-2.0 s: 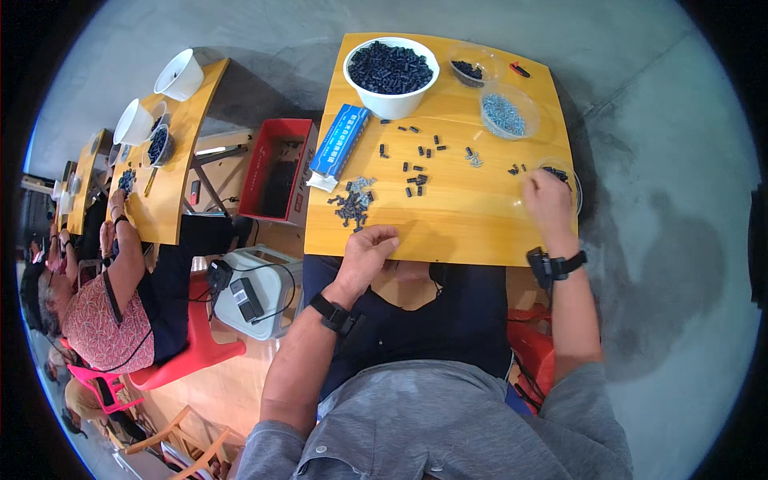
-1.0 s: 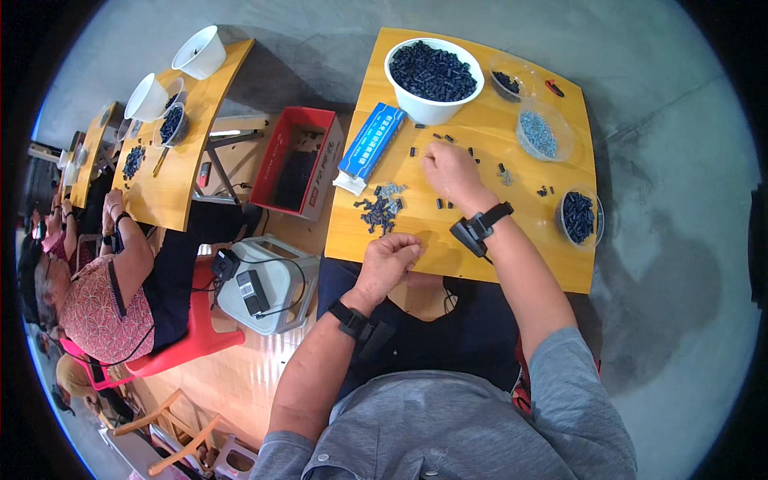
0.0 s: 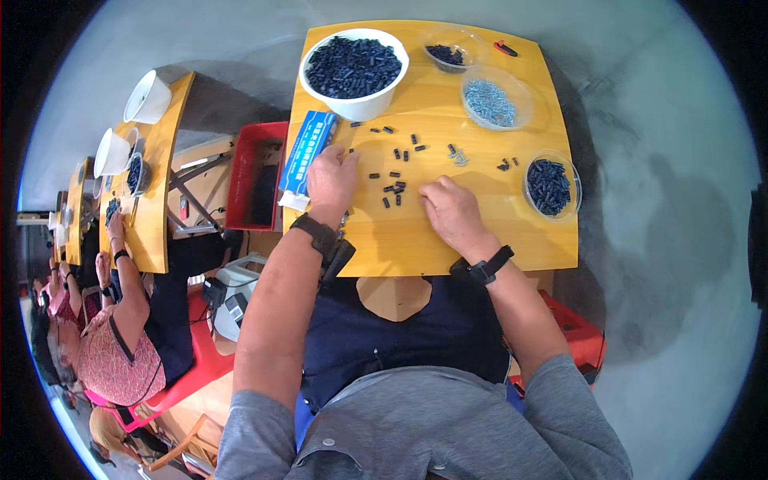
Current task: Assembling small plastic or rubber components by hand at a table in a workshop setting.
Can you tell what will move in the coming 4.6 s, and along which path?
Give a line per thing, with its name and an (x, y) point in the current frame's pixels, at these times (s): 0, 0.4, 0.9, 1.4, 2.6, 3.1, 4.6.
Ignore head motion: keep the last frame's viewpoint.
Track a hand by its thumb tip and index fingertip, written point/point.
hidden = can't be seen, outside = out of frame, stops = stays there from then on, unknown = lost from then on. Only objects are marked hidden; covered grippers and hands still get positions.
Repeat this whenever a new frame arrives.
black plastic sleeve: (350, 151) (354, 155) (376, 193) (401, 237) (394, 241) (392, 248) (397, 294)
tiny metal spring: hidden hidden hidden hidden (422, 178) hidden (401, 296)
left hand: (353, 155)/(342, 150) (353, 160)/(349, 157) (371, 182)/(370, 184) (398, 241)/(401, 233) (387, 243)/(398, 238) (385, 250)/(396, 244) (391, 298)/(397, 287)
right hand: (427, 198)/(427, 195) (427, 197)/(428, 197) (472, 174)/(469, 166) (461, 174)/(456, 164) (432, 181)/(436, 180) (419, 177)/(420, 179) (417, 291)/(405, 295)

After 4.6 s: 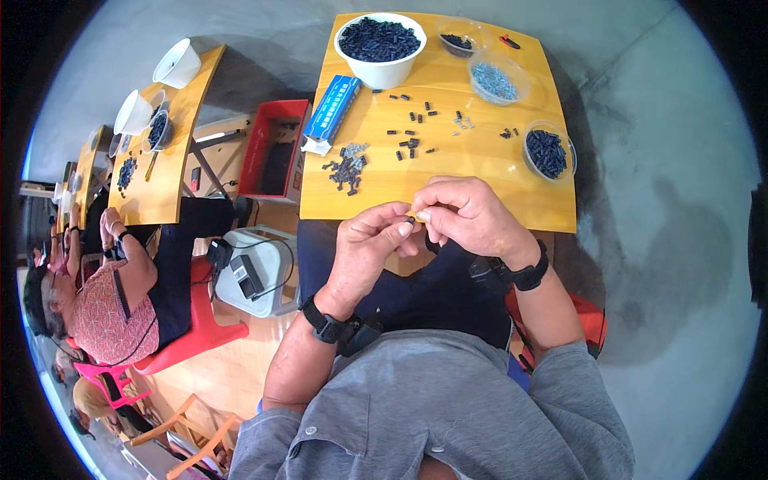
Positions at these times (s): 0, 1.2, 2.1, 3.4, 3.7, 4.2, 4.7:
black plastic sleeve: (410, 221) (412, 236) (419, 247) (411, 226) (409, 223) (409, 229) (408, 234)
tiny metal spring: (415, 216) (409, 233) hidden hidden hidden hidden hidden
left hand: (405, 224)/(411, 214) (406, 235)/(408, 212) (415, 253)/(423, 242) (408, 235)/(415, 228) (411, 230)/(417, 231) (411, 239)/(415, 237) (407, 237)/(413, 240)
right hand: (431, 212)/(420, 215) (428, 229)/(410, 229) (432, 247)/(423, 241) (423, 232)/(424, 226) (422, 228)/(423, 223) (421, 236)/(416, 233) (445, 173)/(440, 167)

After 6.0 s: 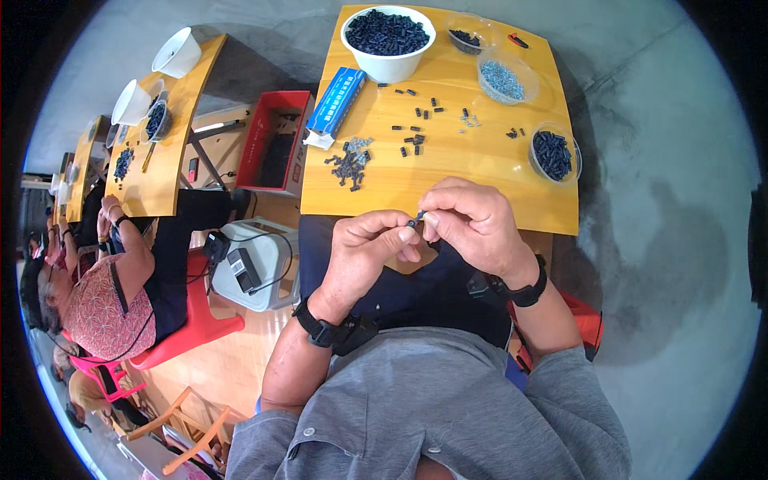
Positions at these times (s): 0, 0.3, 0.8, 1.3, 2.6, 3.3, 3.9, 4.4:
left hand: (407, 231)/(414, 224) (406, 235)/(413, 228) (411, 233)/(418, 230) (411, 228)/(419, 228) (414, 237)/(421, 232) (404, 245)/(417, 237) (408, 219)/(410, 209) (400, 198)/(404, 196)
right hand: (433, 214)/(425, 209) (431, 221)/(423, 216) (427, 224)/(428, 224) (425, 218)/(425, 218) (425, 200)/(427, 256) (405, 225)/(411, 256) (552, 150)/(563, 163) (447, 153)/(451, 154)

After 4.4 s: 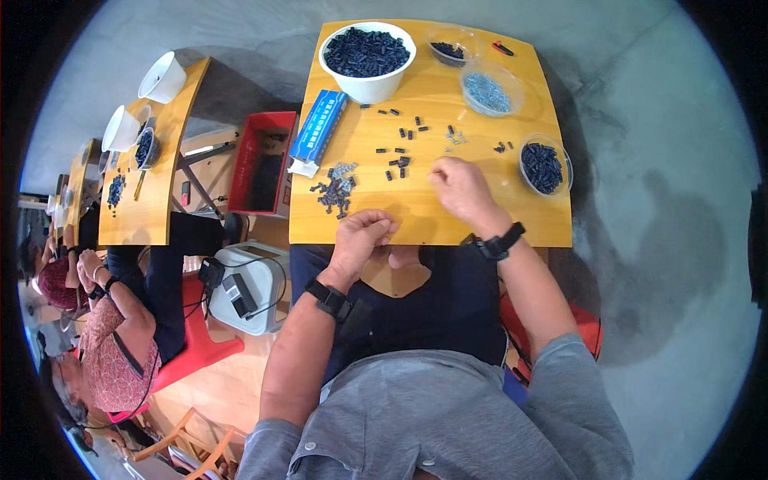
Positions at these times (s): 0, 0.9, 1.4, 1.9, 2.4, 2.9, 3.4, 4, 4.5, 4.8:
black plastic sleeve: (402, 173) (404, 192) hidden hidden hidden (387, 212) (387, 208) (387, 208) (385, 208) (394, 215)
left hand: (387, 223)/(391, 220) (390, 213)/(394, 204) (392, 218)/(397, 211) (382, 209)/(387, 207) (384, 211)/(387, 210) (388, 217)/(390, 214) (385, 212)/(388, 210) (385, 213)/(387, 208) (385, 213)/(387, 208) (392, 220)/(396, 217)
right hand: (433, 174)/(437, 174) (407, 197)/(405, 195) (395, 222)/(391, 222) (419, 199)/(418, 198) (469, 146)/(467, 141) (468, 147)/(470, 148) (470, 162)/(470, 161) (462, 159)/(462, 157) (456, 160)/(457, 156) (453, 170)/(447, 169)

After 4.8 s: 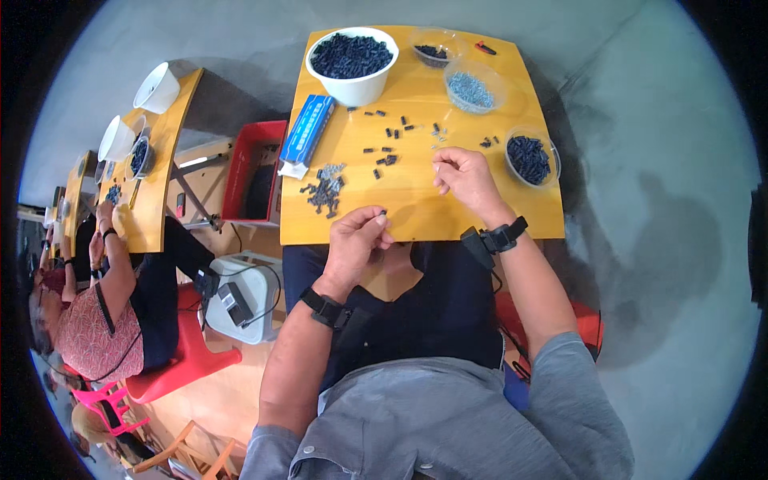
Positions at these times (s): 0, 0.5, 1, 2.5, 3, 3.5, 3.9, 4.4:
black plastic sleeve: (383, 212) (387, 227) (390, 230) (387, 219) (389, 219) (393, 226) (386, 238) (384, 245)
left hand: (382, 218)/(386, 215) (384, 233)/(389, 225) (388, 236)/(392, 228) (384, 226)/(388, 219) (385, 226)/(391, 220) (391, 233)/(397, 232) (384, 243)/(388, 240) (384, 249)/(387, 247)
right hand: (440, 167)/(434, 166) (404, 220)/(396, 221) (404, 227)/(395, 227) (399, 222)/(394, 217) (400, 221)/(396, 216) (411, 218)/(404, 219) (478, 157)/(482, 148) (477, 154)/(479, 152)

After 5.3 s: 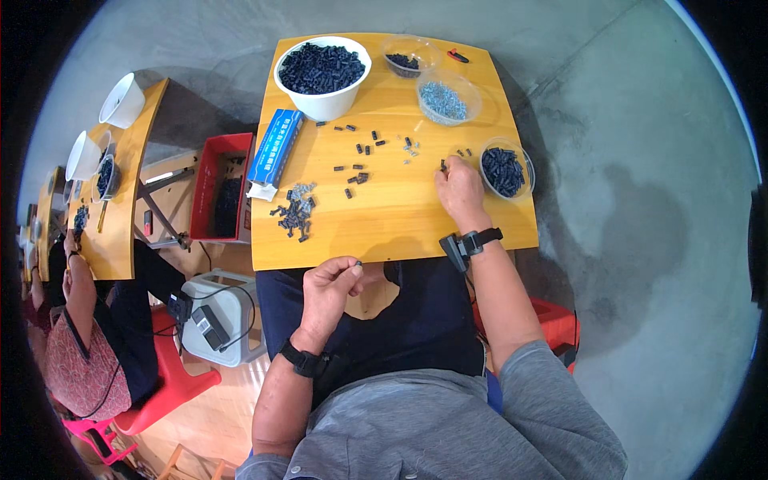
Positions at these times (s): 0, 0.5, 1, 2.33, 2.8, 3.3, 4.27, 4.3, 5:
small black plastic pin: (443, 164) (413, 177) stops
small black plastic pin: hidden hidden (385, 233) (355, 265) (357, 265) hidden hidden hidden hidden
right hand: (442, 173)/(449, 170) (445, 173)/(447, 171) (391, 233)/(384, 229) (367, 263)/(362, 262) (363, 261)/(359, 268) (361, 253)/(364, 264) (363, 252)/(367, 261) (362, 250)/(367, 260) (360, 236)/(336, 274)

